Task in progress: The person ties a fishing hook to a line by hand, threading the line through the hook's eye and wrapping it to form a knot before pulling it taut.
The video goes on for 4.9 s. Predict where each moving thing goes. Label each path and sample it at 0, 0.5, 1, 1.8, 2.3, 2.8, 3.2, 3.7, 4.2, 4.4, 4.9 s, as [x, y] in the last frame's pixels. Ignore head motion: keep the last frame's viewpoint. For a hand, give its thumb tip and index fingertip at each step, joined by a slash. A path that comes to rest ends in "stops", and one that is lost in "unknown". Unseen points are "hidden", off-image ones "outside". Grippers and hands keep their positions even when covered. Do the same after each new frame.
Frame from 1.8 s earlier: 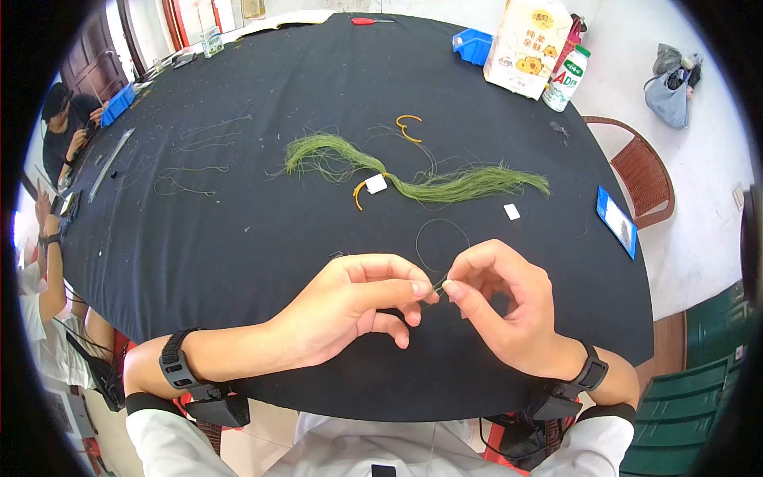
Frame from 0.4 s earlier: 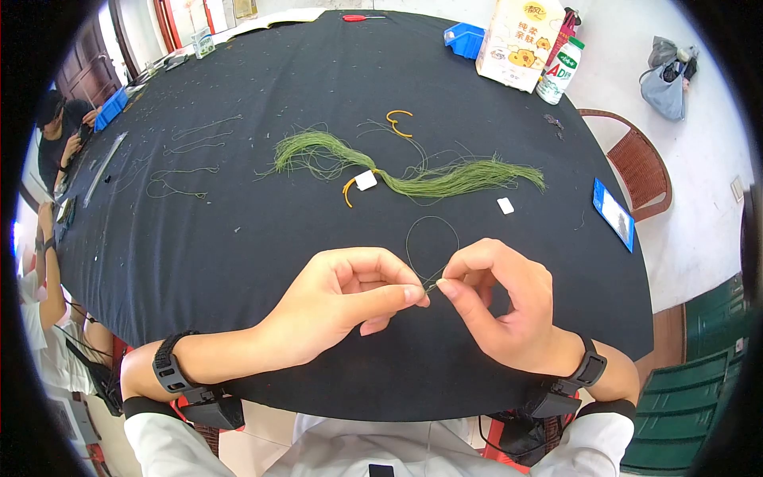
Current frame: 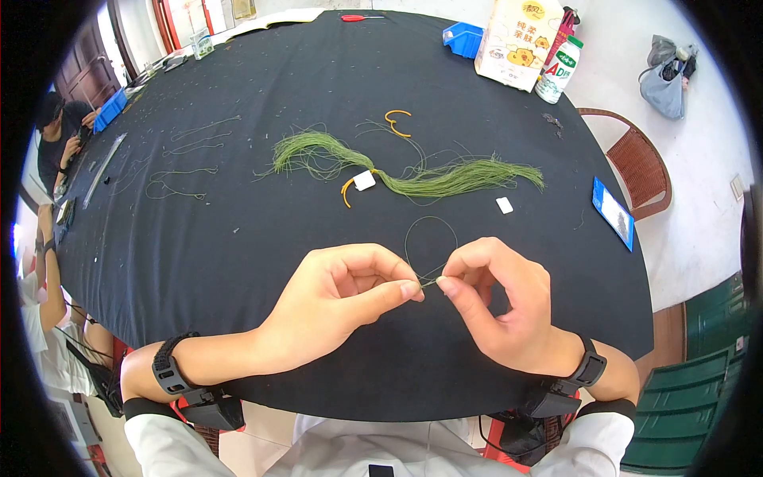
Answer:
single green fishing line: [430, 218] [430, 219] [427, 222] [429, 224] [431, 227] [428, 237] stops
small metal fishing hook: [432, 283] [428, 282] [420, 301] [420, 298] [421, 292] [416, 282] stops
left hand: [410, 288]/[416, 286] [405, 289]/[410, 281] [399, 303]/[404, 295] [398, 304]/[404, 296] [408, 291]/[415, 288] [391, 291]/[394, 284] [386, 292]/[393, 282] [391, 294]/[394, 286] [391, 294]/[395, 283] stops
right hand: [447, 282]/[453, 275] [443, 289]/[450, 282] [427, 308]/[421, 293] [434, 301]/[427, 296] [432, 293]/[419, 298] [429, 306]/[413, 316] [429, 307]/[415, 318] [433, 297]/[427, 294] [433, 294]/[428, 290] stops

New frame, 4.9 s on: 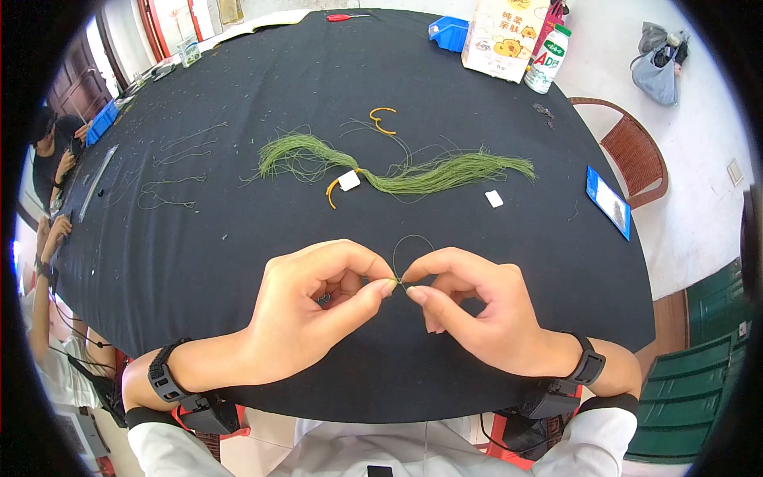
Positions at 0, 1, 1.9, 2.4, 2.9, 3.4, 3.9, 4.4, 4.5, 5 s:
small metal fishing hook: [402, 285] [407, 299] [408, 300] [407, 296] [406, 300] [409, 305] [412, 313] [407, 310] [406, 307] [399, 289]
left hand: [373, 293]/[378, 279] [381, 304]/[393, 289] [379, 309]/[388, 293] [376, 305]/[385, 289] [379, 305]/[388, 291] [385, 312]/[395, 298] [383, 318]/[393, 303] [379, 313]/[387, 303] [378, 312]/[387, 298] [376, 296]/[384, 282]
right hand: [416, 296]/[418, 289] [423, 308]/[422, 295] [422, 306]/[421, 294] [423, 304]/[423, 296] [421, 315]/[421, 302] [428, 303]/[426, 293] [424, 299]/[420, 294] [408, 327]/[391, 319] [407, 330]/[390, 322] [407, 335]/[401, 322]

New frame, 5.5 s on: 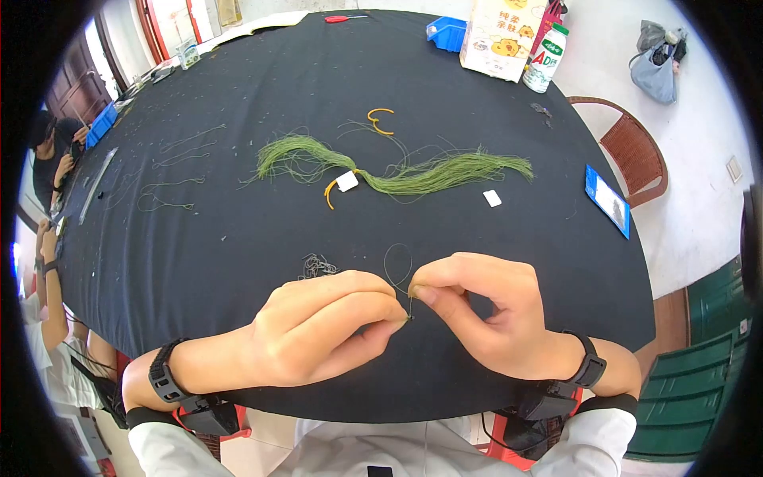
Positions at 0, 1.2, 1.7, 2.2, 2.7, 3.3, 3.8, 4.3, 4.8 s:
single green fishing line: [398, 246] [402, 271] [399, 258] [397, 255] [396, 260] [402, 319] [391, 266] [395, 270] [402, 328]
right hand: [427, 291]/[420, 286] [430, 320]/[430, 306] [427, 289]/[422, 281] [424, 285]/[416, 281] [400, 325]/[386, 311] [408, 347]/[407, 343] [426, 298]/[416, 285] [398, 344]/[390, 334] [415, 360]/[412, 352]

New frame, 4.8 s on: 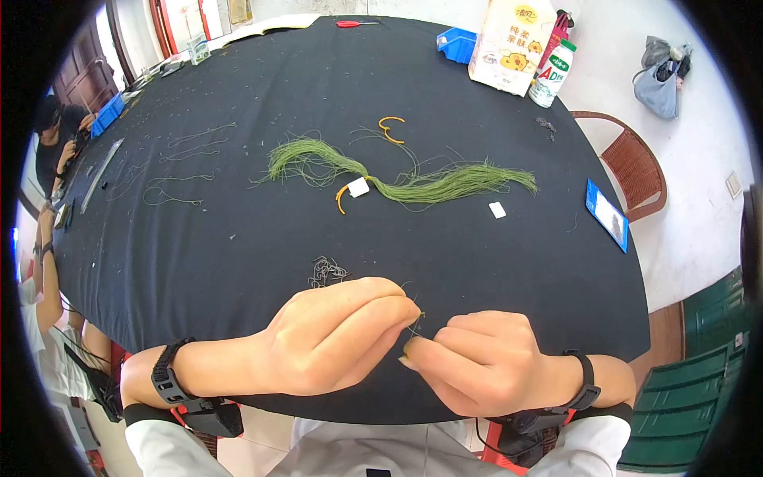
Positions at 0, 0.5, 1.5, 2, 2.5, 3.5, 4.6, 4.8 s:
single green fishing line: [414, 330] [401, 277] [417, 295] [409, 278] [411, 343] [428, 332] [404, 336] [406, 336]
small metal fishing hook: [421, 315] [425, 334] [425, 330] [417, 317] [424, 314] [421, 321] [415, 303] [416, 305]
right hand: [425, 362]/[423, 354] [427, 308]/[421, 296] [444, 298]/[440, 290] [405, 342]/[392, 329] [417, 368]/[420, 362] [424, 299]/[409, 297] [426, 312]/[418, 300] [427, 310]/[420, 298]

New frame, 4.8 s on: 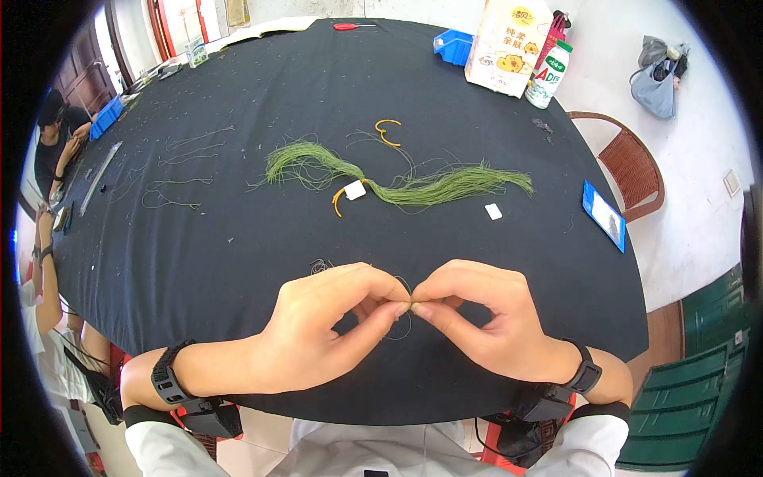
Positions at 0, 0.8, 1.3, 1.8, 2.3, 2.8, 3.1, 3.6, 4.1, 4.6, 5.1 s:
single green fishing line: [402, 336] [432, 314] [404, 355] [398, 352] [405, 343] [421, 287] [441, 261] [466, 245] [490, 244] [493, 245] [463, 262]
small metal fishing hook: [411, 305] [460, 285] [416, 318] [415, 315] [415, 313] hidden hidden hidden hidden hidden hidden
small metal fishing hook: hidden hidden hidden hidden hidden hidden hidden hidden [398, 325] [399, 315] [401, 304]
left hand: [390, 307]/[399, 300] [408, 347]/[420, 337] [410, 338]/[412, 303] [396, 327]/[396, 310] [398, 320]/[397, 310] [395, 311]/[390, 304] [396, 311]/[390, 304] [395, 313]/[391, 308] [394, 320]/[391, 315] [393, 306]/[391, 305] [381, 286]/[387, 279]
right hand: [423, 311]/[415, 299] [478, 275]/[458, 286] [430, 324]/[419, 318] [420, 316]/[407, 316] [427, 313]/[423, 302] [485, 236]/[482, 228] [510, 194]/[508, 188] [546, 161]/[547, 156] [585, 156]/[586, 155] [595, 159]/[595, 159] [503, 259]/[502, 266]

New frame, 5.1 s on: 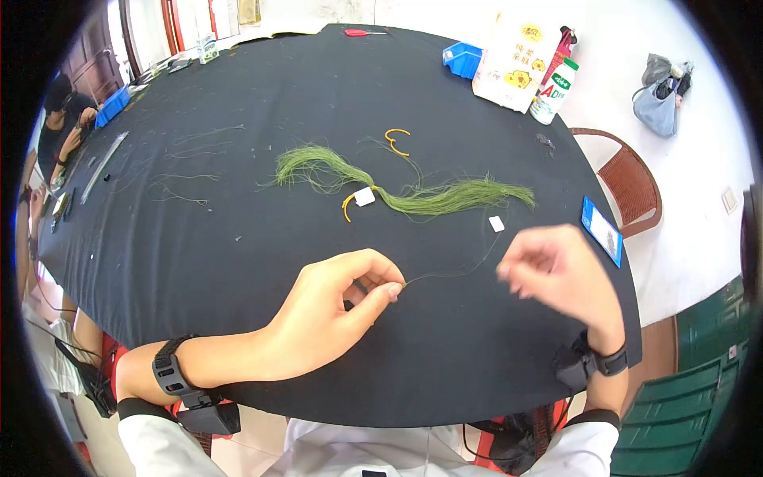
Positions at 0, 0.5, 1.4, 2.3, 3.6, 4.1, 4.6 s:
single green fishing line: [470, 272] [435, 237] [446, 232] [449, 233] [493, 262] [505, 284] hidden
small metal fishing hook: hidden [462, 316] hidden [423, 305] [414, 319] [489, 342] hidden
small metal fishing hook: [410, 310] [413, 298] hidden [417, 303] [413, 319] [480, 343] hidden
left hand: [391, 292]/[396, 285] [391, 305]/[403, 293] [403, 316]/[414, 309] [388, 303]/[404, 296] [400, 324]/[408, 315] [460, 298]/[480, 226] [544, 274]/[546, 250]
right hand: [508, 270]/[506, 277] [464, 298]/[463, 279] [440, 323]/[424, 324] [447, 314]/[444, 312] [594, 201]/[586, 196] [546, 257]/[546, 245] [558, 238]/[560, 220]

